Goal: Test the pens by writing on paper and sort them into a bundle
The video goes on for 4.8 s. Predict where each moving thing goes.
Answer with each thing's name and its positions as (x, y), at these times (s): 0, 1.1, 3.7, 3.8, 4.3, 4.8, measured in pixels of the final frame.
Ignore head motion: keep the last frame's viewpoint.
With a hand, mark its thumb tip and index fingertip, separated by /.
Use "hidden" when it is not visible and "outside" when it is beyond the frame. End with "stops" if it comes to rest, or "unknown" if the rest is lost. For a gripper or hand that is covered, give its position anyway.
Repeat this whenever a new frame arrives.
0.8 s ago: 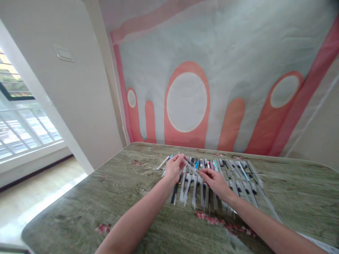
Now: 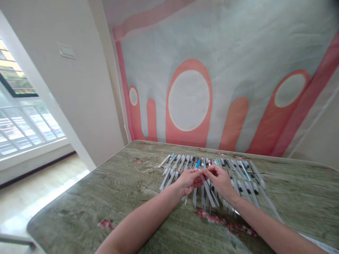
translucent white gel pen: (207, 183) (156, 181) (159, 176) stops
left hand: (203, 171)/(203, 173) (165, 172)/(161, 174) outside outside (248, 171)/(249, 173) (240, 168)/(240, 169)
right hand: (205, 171)/(206, 174) (209, 167)/(205, 170) (275, 159)/(272, 161) (270, 159)/(268, 161) (255, 163)/(258, 165) (256, 162)/(259, 166)

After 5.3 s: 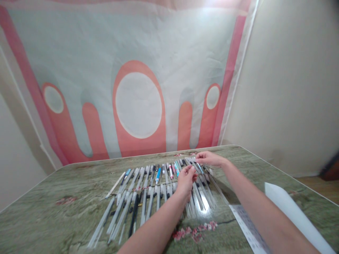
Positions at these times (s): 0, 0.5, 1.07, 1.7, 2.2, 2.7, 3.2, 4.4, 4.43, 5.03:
clear pen with black end: (195, 166) (195, 171) (191, 171) (189, 170) (176, 168) (180, 167) (183, 164) (186, 165) stops
thin pen refill: hidden hidden (205, 163) (204, 164) (198, 162) (194, 165) hidden (204, 164) (204, 164) hidden
left hand: (194, 167)/(193, 167) (185, 165)/(188, 168) (183, 168)/(185, 168) (179, 167)/(182, 167) (172, 167)/(174, 167) (175, 165)/(177, 166) (177, 165)/(180, 165) stops
right hand: (197, 162)/(197, 163) (195, 159)/(197, 162) (204, 162)/(207, 166) (208, 161)/(210, 165) (205, 162)/(202, 162) (203, 164)/(200, 165) (199, 142)/(196, 150) (209, 163)/(200, 158) stops

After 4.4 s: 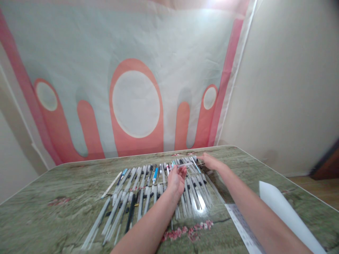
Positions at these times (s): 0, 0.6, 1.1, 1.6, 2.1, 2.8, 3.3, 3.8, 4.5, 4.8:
right hand: (206, 163)/(197, 158) (206, 164)/(198, 160) (202, 163)/(197, 161) (203, 164)/(201, 164) (193, 165)/(191, 163) (193, 165)/(191, 163) (191, 161)/(189, 161) (189, 161)/(188, 160) (187, 160)/(187, 160) (187, 159)/(189, 163)

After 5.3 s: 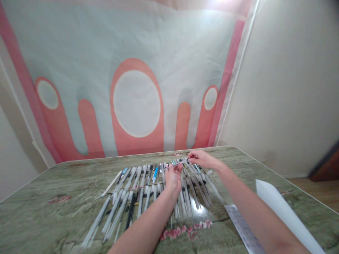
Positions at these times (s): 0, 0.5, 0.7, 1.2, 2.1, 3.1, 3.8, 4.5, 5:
right hand: (189, 160)/(190, 161) (188, 158)/(190, 162) (188, 159)/(189, 161) (188, 158)/(191, 163) (189, 160)/(191, 163) (200, 168)/(199, 168) (204, 171)/(202, 171) (208, 172)/(213, 172) (208, 173)/(211, 172)

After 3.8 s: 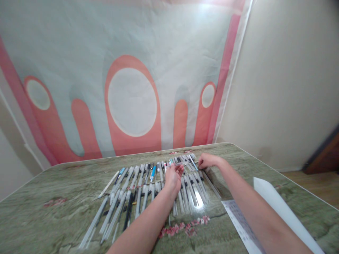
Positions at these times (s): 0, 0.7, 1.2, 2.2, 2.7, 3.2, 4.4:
clear pen with black end: (179, 164) (180, 164) (180, 164) (181, 158) (182, 159) (190, 155) (250, 170)
left hand: (174, 164)/(175, 164) (174, 164)/(176, 164) (174, 164)/(176, 164) (173, 160)/(175, 160) (172, 161)/(175, 160) (183, 158)/(187, 158) (248, 214)/(234, 193)
right hand: (201, 169)/(200, 169) (206, 169)/(210, 169) (206, 170)/(208, 169) (190, 158)/(192, 160) (189, 159)/(193, 162) (188, 157)/(180, 156) (242, 168)/(237, 167)

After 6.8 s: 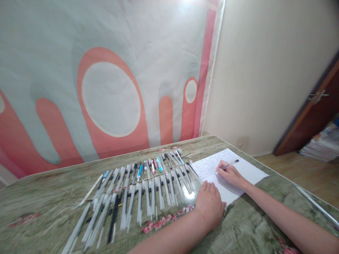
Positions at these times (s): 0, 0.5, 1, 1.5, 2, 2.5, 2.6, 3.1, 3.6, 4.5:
clear pen with black end: (228, 165) (229, 165) (231, 162) (201, 150) (198, 152) (200, 150) (200, 150) (200, 150) (201, 152) (193, 160)
left hand: (227, 203)/(218, 188) (228, 204)/(218, 188) (227, 204)/(218, 189) (230, 214)/(220, 195) (223, 197)/(214, 194) (179, 151)/(180, 151) (180, 151)/(181, 150) (182, 152)/(181, 152) (181, 158)/(182, 159) (173, 164)/(172, 163)
right hand: (219, 169)/(221, 172) (220, 169)/(221, 172) (219, 166)/(221, 170) (195, 150)/(194, 153) (194, 149)/(191, 151) (195, 148)/(193, 150) (195, 148)/(193, 150) (196, 148)/(194, 149) (197, 148)/(196, 150) (193, 159)/(190, 159)

